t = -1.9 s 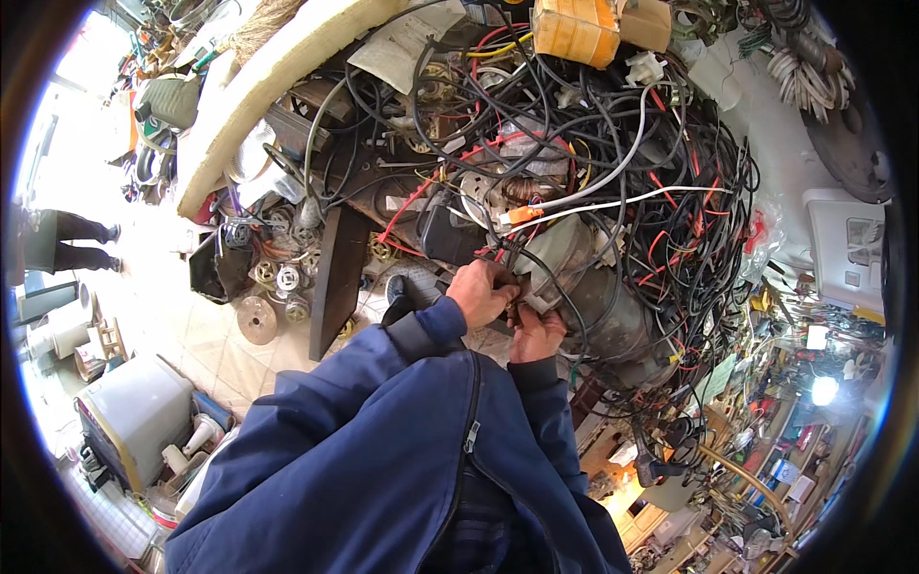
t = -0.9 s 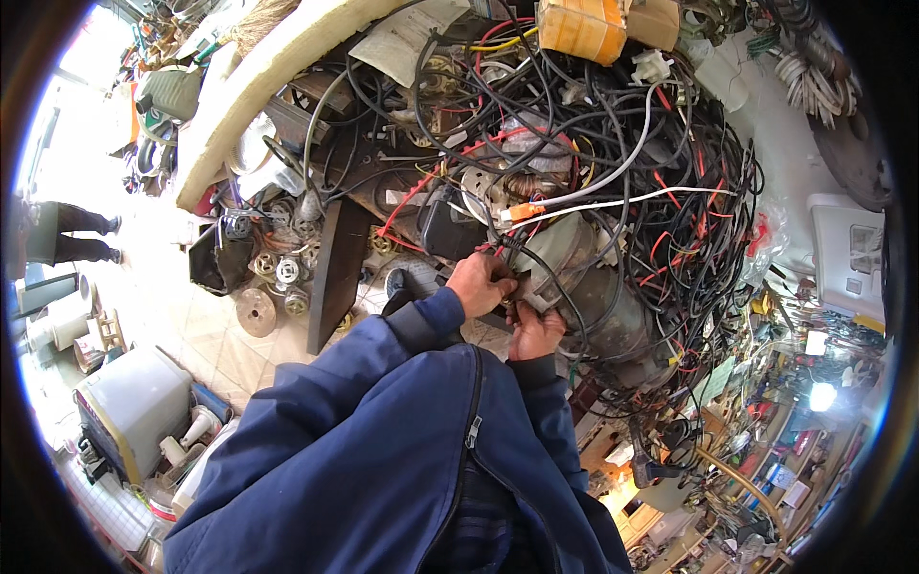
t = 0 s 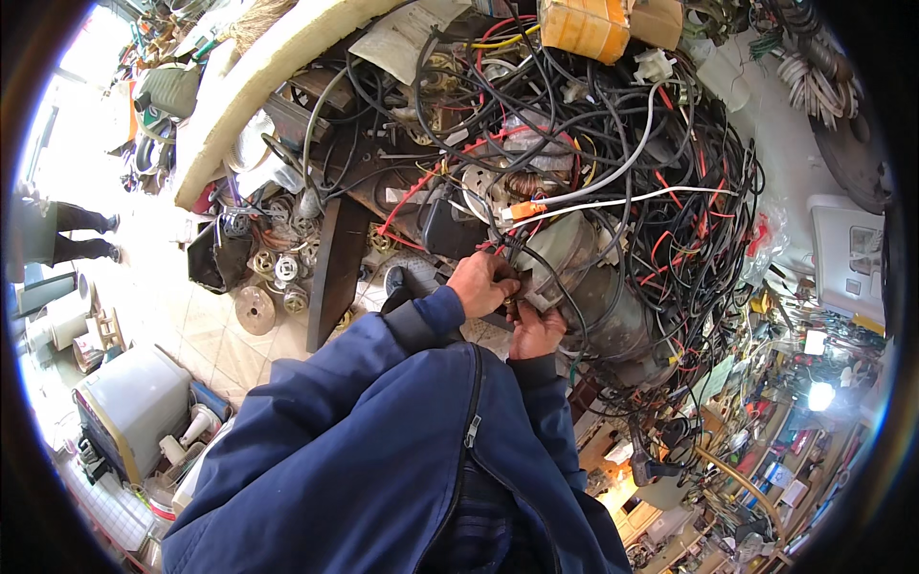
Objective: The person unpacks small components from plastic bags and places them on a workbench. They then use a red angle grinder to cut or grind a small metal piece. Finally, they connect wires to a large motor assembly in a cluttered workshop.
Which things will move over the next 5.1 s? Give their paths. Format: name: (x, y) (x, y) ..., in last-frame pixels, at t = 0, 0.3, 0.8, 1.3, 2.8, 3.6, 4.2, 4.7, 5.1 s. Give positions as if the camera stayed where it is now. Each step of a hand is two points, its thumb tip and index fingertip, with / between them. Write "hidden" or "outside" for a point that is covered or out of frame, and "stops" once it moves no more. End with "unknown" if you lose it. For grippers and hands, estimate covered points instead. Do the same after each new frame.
left hand: (512, 287)/(509, 280) (513, 288)/(509, 283) (514, 287)/(509, 283) (511, 290)/(509, 283) (514, 288)/(512, 283) (512, 290)/(507, 286) (500, 307)/(498, 290) stops

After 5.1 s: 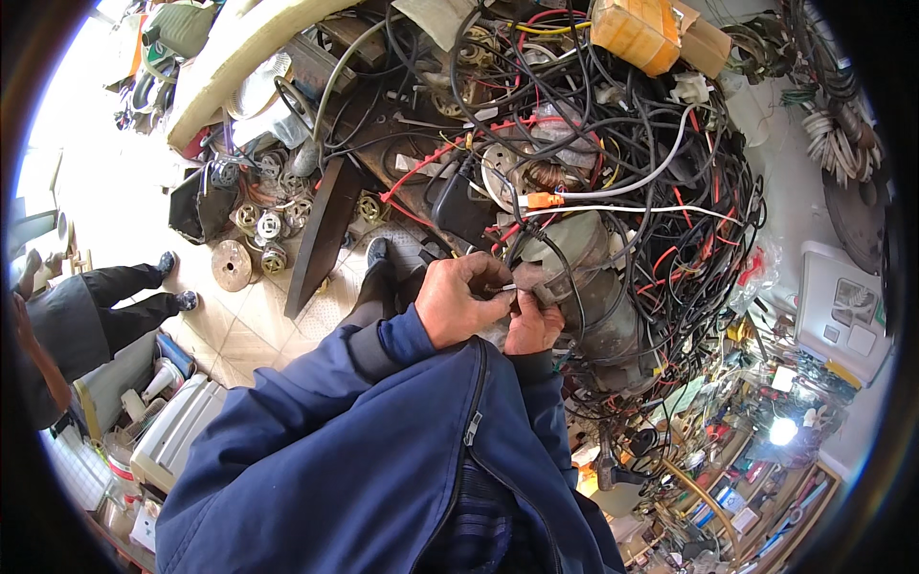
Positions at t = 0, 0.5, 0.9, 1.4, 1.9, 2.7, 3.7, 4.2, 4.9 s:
left hand: (508, 298)/(501, 280) (492, 269)/(502, 267) (488, 266)/(500, 265) (511, 274)/(509, 272) stops

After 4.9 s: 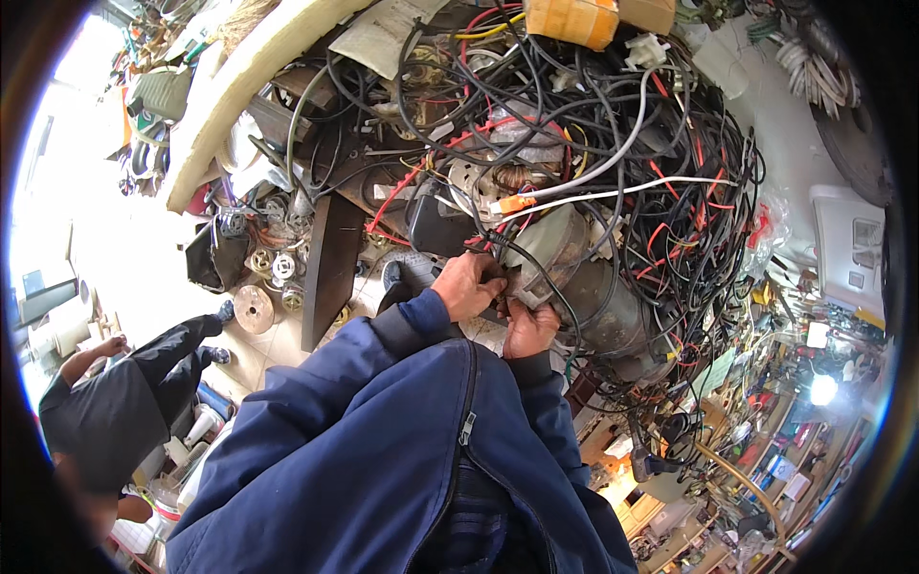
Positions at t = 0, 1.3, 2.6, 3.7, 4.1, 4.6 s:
small black connector with wires: (501, 304) (490, 292) (488, 296) (492, 300) (489, 298) (527, 327)
left hand: (500, 282)/(495, 278) (483, 266)/(485, 264) (484, 271)/(485, 267) (479, 271)/(486, 265) (486, 271)/(484, 268) (489, 273)/(486, 271)
right hand: (514, 294)/(514, 286) (499, 280)/(495, 281) (504, 291)/(498, 291) (508, 291)/(504, 294) (506, 289)/(504, 291) (541, 332)/(531, 325)

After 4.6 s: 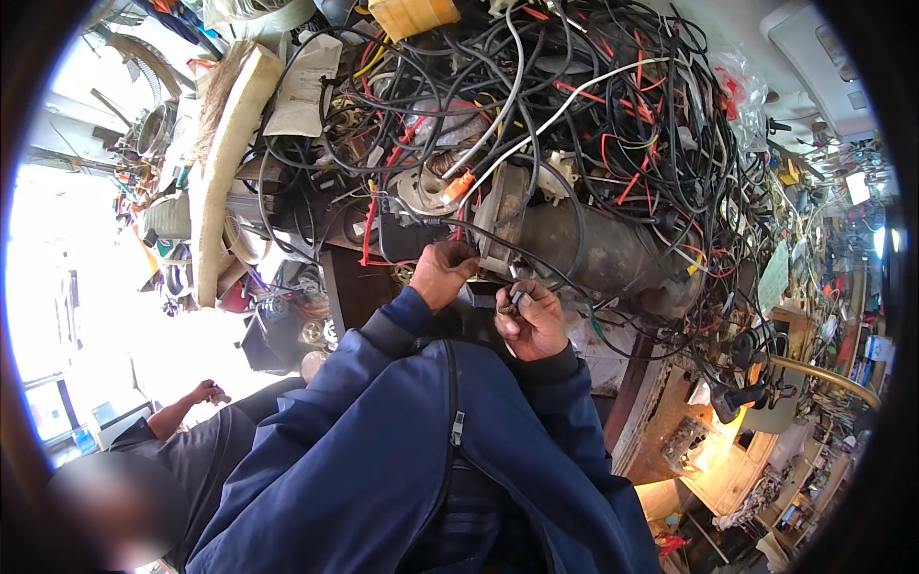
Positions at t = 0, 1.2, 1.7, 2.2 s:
small black connector with wires: (514, 297) (480, 294) stops
right hand: (528, 297)/(518, 294) (496, 271)/(493, 274) stops

